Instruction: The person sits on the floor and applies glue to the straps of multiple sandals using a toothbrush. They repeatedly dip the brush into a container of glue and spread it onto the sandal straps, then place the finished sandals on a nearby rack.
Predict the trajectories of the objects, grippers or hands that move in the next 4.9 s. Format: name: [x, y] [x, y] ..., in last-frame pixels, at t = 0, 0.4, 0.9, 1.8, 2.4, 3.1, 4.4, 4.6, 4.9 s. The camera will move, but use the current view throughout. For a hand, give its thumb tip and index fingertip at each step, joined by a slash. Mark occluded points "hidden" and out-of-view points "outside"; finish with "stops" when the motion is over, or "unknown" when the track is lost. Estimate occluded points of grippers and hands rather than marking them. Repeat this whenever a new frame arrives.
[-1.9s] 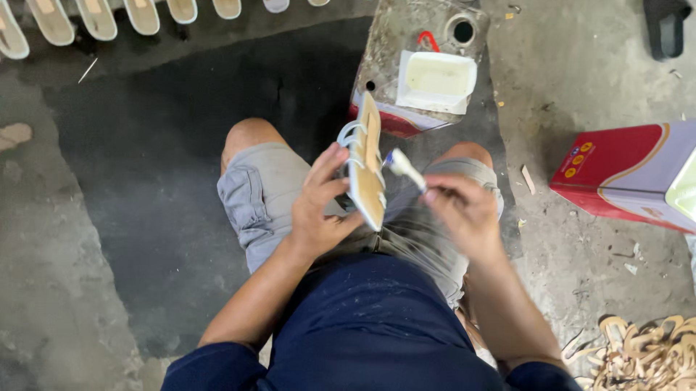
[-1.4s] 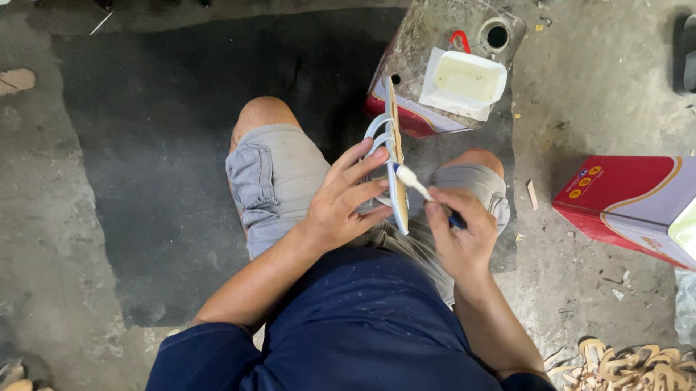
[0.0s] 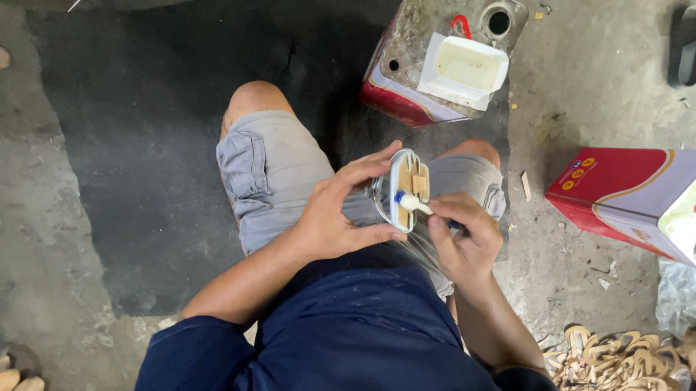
white and blue toothbrush: [428, 210] [435, 210] [443, 214] [446, 202] [435, 203] [506, 69] [426, 198] [428, 206] [436, 207]
pale blue strappy sandal with tan underside: [407, 191] [409, 203] [414, 236] [395, 230] [391, 228] [374, 208] [399, 225] stops
left hand: [399, 238]/[388, 165] [399, 244]/[393, 159] [392, 248]/[404, 163] [375, 186]/[398, 134] [360, 182]/[404, 142] [345, 157]/[385, 160] [378, 192]/[375, 142] [375, 190]/[372, 141] [381, 200]/[378, 146]
right hand: [433, 213]/[436, 205] [438, 211]/[443, 206] [449, 215]/[454, 208] [452, 199]/[456, 195] [446, 201]/[450, 192] [508, 77]/[507, 70] [428, 200]/[430, 196] [435, 205]/[436, 200] [444, 206]/[443, 200]

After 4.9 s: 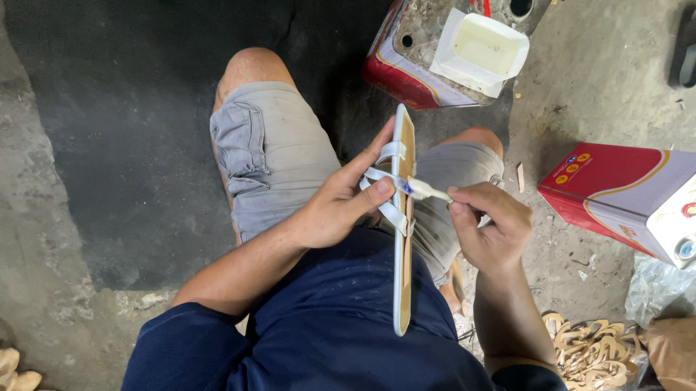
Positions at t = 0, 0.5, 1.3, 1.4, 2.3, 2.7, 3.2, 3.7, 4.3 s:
white and blue toothbrush: [446, 197] [444, 214] [442, 226] [442, 232] [530, 47] [492, 127] [434, 185] [441, 201] [443, 199]
pale blue strappy sandal with tan underside: [402, 217] [399, 230] [405, 207] [401, 204] [380, 179] [375, 162] [396, 175] [391, 172] [400, 180]
left hand: [391, 186]/[392, 124] [390, 249]/[402, 145] [391, 246]/[388, 135] [387, 245]/[383, 135] [363, 153]/[371, 121] [364, 159]/[347, 96] [385, 174]/[363, 103] [383, 176]/[359, 104] [389, 187]/[370, 110]
right hand: [454, 197]/[454, 191] [447, 214]/[453, 210] [445, 228]/[449, 220] [447, 231]/[449, 222] [535, 59]/[536, 52] [502, 134]/[503, 126] [436, 190]/[441, 181] [447, 202]/[448, 194] [448, 204]/[452, 197]

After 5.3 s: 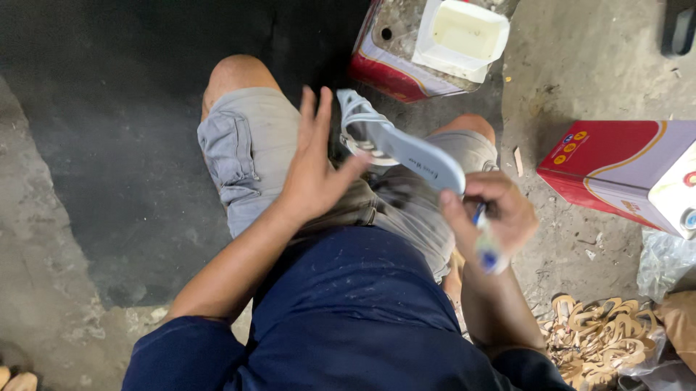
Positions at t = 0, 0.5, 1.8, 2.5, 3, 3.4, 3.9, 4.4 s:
white and blue toothbrush: [484, 232] [511, 76] [407, 180] [402, 204] [423, 178] [425, 157] [427, 163] [426, 182]
pale blue strappy sandal with tan underside: [399, 147] [387, 112] [371, 150] [358, 142] [382, 154] [393, 165] [395, 171] [390, 173]
left hand: [371, 155]/[325, 81] [387, 163]/[363, 97] [371, 164]/[356, 158] [358, 151]/[347, 130] [377, 187]/[371, 130] [387, 214]/[391, 142] [384, 226]/[390, 140] [376, 222]/[383, 133]
right hand: [445, 194]/[463, 187] [506, 100]/[523, 79] [411, 184]/[411, 173] [407, 207]/[406, 197] [424, 184]/[426, 171] [426, 166]/[430, 153] [429, 170]/[432, 159] [430, 187]/[433, 176]

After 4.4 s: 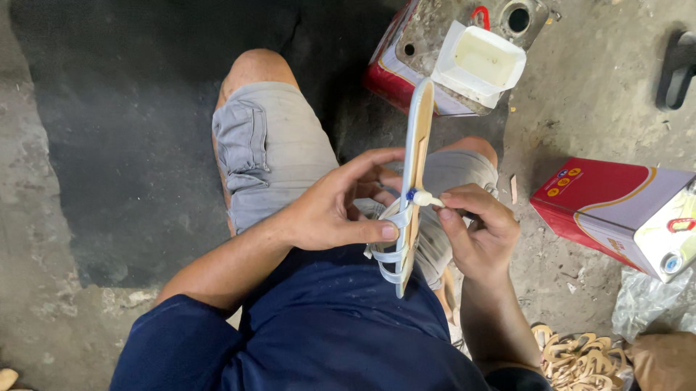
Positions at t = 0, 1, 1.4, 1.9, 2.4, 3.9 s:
white and blue toothbrush: [439, 203] [432, 226] [449, 234] [529, 75] [441, 173] [494, 165]
pale blue strappy sandal with tan underside: [410, 190] [406, 191] [404, 185] [376, 145] [393, 131] [381, 131]
left hand: [392, 236]/[407, 151] [387, 226]/[404, 151] [383, 214]/[398, 149] [352, 136]/[373, 148] [369, 168]/[377, 158] [395, 188]/[409, 166]
right hand: [443, 209]/[447, 199] [438, 224]/[441, 218] [459, 227]/[461, 219] [534, 77]/[531, 70] [449, 179]/[449, 167] [478, 184]/[461, 172]

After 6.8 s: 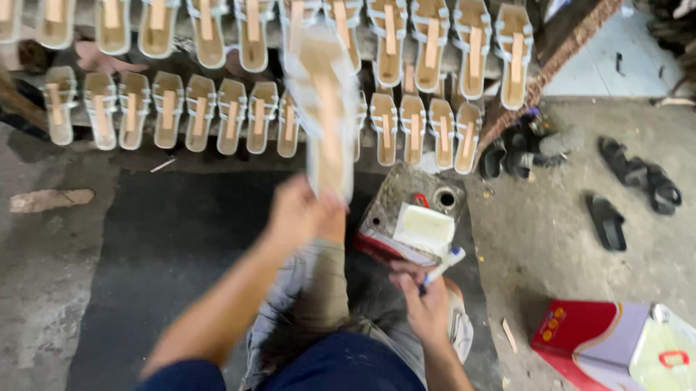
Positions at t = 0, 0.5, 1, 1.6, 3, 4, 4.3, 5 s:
white and blue toothbrush: [438, 272] [408, 307] [434, 231] [399, 290] [375, 317] [380, 311] [380, 318] [386, 318]
pale blue strappy sandal with tan underside: [324, 109] [357, 290] [348, 294] [347, 275] [353, 284] [356, 298] [356, 300] [363, 336]
left hand: [327, 193]/[329, 180] [322, 251]/[354, 237] [342, 308]/[324, 262] [347, 312]/[330, 281] [355, 327]/[342, 291] [357, 337]/[343, 280] [356, 338]/[346, 275] [346, 335]/[356, 280]
right hand: [409, 276]/[418, 279] [391, 330]/[399, 326] [434, 238]/[433, 232] [405, 296]/[404, 285] [377, 321]/[379, 312] [386, 316]/[386, 308] [383, 321]/[385, 313] [390, 318]/[390, 309]

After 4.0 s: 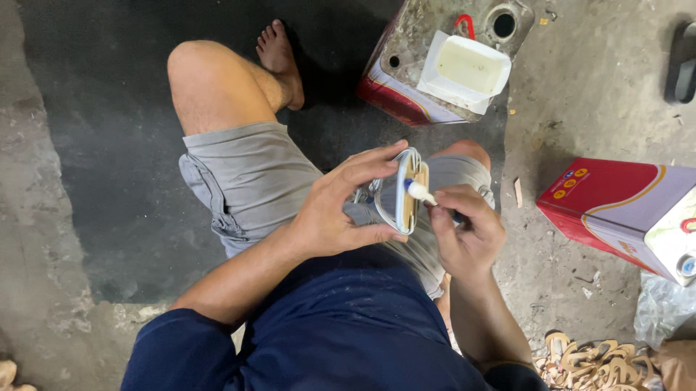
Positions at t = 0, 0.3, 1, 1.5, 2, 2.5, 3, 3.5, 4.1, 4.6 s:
white and blue toothbrush: [432, 201] [431, 211] [441, 214] [438, 216] [440, 218] [444, 224] [437, 178] [512, 95] [466, 158] [430, 199]
pale blue strappy sandal with tan underside: [409, 191] [407, 192] [412, 243] [404, 243] [400, 241] [400, 241] [382, 245] [381, 230] [391, 217] [404, 225]
left hand: [401, 238]/[394, 164] [400, 242]/[396, 152] [390, 243]/[408, 159] [384, 207]/[400, 154] [385, 209]/[402, 151] [386, 215]/[402, 153] [350, 200]/[390, 169] [362, 179]/[393, 172] [374, 179]/[381, 141] [385, 183]/[389, 142]
right hand: [438, 207]/[441, 200] [434, 215]/[440, 207] [445, 214]/[451, 207] [445, 214]/[448, 207] [446, 216]/[450, 211] [450, 218]/[453, 212] [438, 199]/[439, 189] [509, 99]/[510, 91] [471, 163]/[472, 150] [433, 202]/[435, 194]

